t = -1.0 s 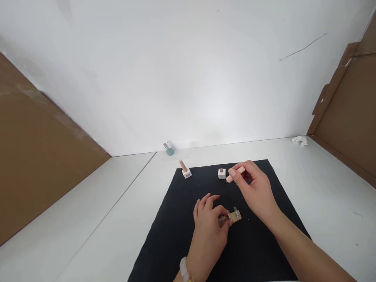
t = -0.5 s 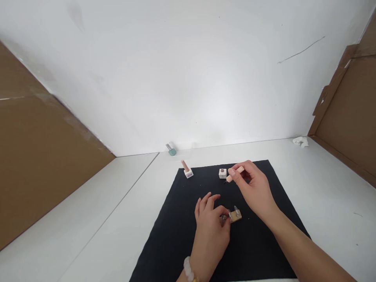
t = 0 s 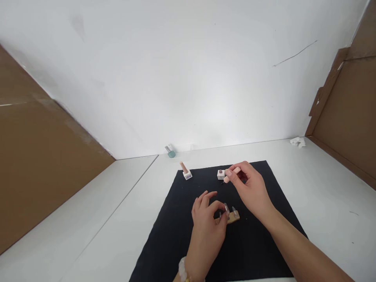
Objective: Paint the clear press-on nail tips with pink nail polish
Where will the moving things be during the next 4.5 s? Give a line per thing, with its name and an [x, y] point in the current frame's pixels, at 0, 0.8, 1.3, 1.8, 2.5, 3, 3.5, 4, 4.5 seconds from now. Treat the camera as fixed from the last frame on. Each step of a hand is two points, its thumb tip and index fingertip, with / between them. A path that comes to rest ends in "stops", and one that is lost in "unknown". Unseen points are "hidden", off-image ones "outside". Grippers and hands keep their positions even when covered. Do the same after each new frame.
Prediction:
pink nail polish brush cap: [233, 174] [228, 171] [215, 184] [219, 182] [217, 185] [222, 177] [224, 179] [217, 184] [217, 182]
clear nail tip on metal stand: [227, 210] [209, 185] [210, 194] [210, 197] [214, 196] [216, 197] [216, 198] [214, 195] [211, 193]
left hand: [219, 210]/[225, 212] [210, 185]/[211, 185] [204, 194]/[209, 198] [205, 196]/[209, 200] [207, 196]/[210, 202] [209, 197]/[214, 203] [210, 199]/[214, 204] [212, 198]/[212, 201] [212, 195]/[211, 197]
right hand: [227, 170]/[228, 178] [229, 163]/[226, 172] [214, 180]/[215, 185] [219, 177]/[218, 182] [216, 183]/[215, 186] [221, 175]/[221, 180] [221, 174]/[223, 181] [213, 181]/[214, 186] [214, 179]/[216, 185]

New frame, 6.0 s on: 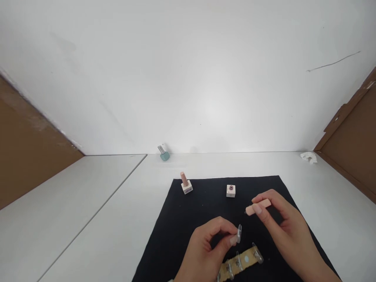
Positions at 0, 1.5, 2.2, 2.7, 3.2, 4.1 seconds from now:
pink nail polish brush cap: [257, 207] [247, 230] [245, 230] [268, 210] [257, 216] [269, 200]
clear nail tip on metal stand: [239, 233] [234, 227] [234, 228] [233, 226] [237, 231] [238, 233]
left hand: [235, 235]/[238, 242] [227, 227]/[232, 234] [228, 228]/[234, 238] [226, 227]/[231, 234] [230, 233]/[235, 240] [232, 233]/[236, 241]
right hand: [254, 202]/[252, 209] [243, 224]/[239, 227] [242, 224]/[238, 230] [267, 204]/[259, 208] [253, 209]/[251, 214] [264, 196]/[262, 199]

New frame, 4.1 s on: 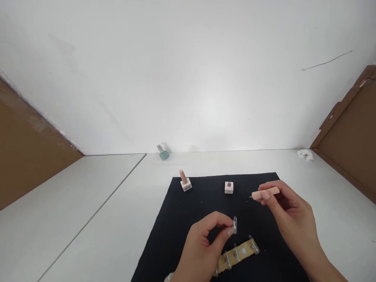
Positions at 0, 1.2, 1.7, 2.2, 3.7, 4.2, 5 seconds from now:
pink nail polish brush cap: [264, 193] [262, 220] [260, 208] [265, 204] stops
clear nail tip on metal stand: [235, 226] hidden hidden [255, 260] [247, 247] [254, 245] [247, 244]
right hand: [259, 190]/[258, 193] [258, 209]/[255, 218] [254, 208]/[251, 210] [261, 200]/[258, 205] stops

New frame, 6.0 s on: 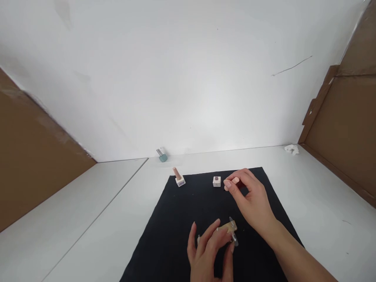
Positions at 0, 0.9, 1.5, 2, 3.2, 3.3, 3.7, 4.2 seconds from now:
pink nail polish brush cap: [231, 183] [229, 186] [229, 185] [229, 185] [227, 186] [228, 186] [222, 192] [226, 186]
right hand: [228, 180]/[226, 187] [225, 183]/[223, 188] [225, 183]/[223, 188] [225, 182]/[223, 188] [224, 181]/[223, 188] [223, 180]/[224, 189] [215, 185]/[219, 194] [220, 180]/[225, 190]

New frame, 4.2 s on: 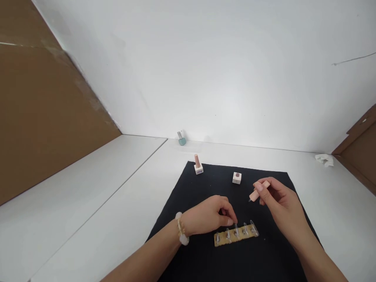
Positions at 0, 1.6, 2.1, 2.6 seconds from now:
pink nail polish brush cap: [259, 190] hidden hidden [329, 262]
clear nail tip on metal stand: [237, 230] [239, 236] [238, 230] [226, 182]
left hand: [234, 223]/[239, 227] [244, 243]/[242, 239] [243, 240]/[236, 235] [230, 187]/[223, 185]

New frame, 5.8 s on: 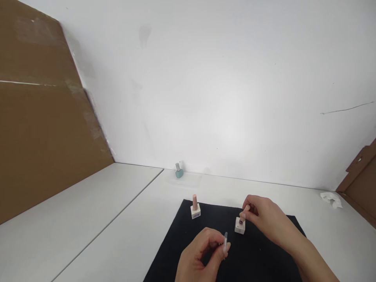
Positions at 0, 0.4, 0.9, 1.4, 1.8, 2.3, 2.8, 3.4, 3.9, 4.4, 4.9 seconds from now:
pink nail polish brush cap: [244, 213] [243, 217] [243, 211] [241, 226] [242, 230] [243, 214] [246, 230] [239, 245] [240, 249] [244, 239] [239, 246]
clear nail tip on metal stand: hidden [226, 238] [228, 240] [231, 246] [232, 247] [232, 248] [226, 242] [229, 244] [230, 249] stops
right hand: [246, 212]/[246, 218] [249, 215]/[244, 220] [243, 206]/[243, 216] [234, 215]/[241, 232] [234, 218]/[243, 236] [237, 208]/[244, 225] [242, 218]/[241, 233] [241, 238]/[239, 260] [242, 241]/[237, 264] [244, 233]/[242, 250] [239, 238]/[239, 259]

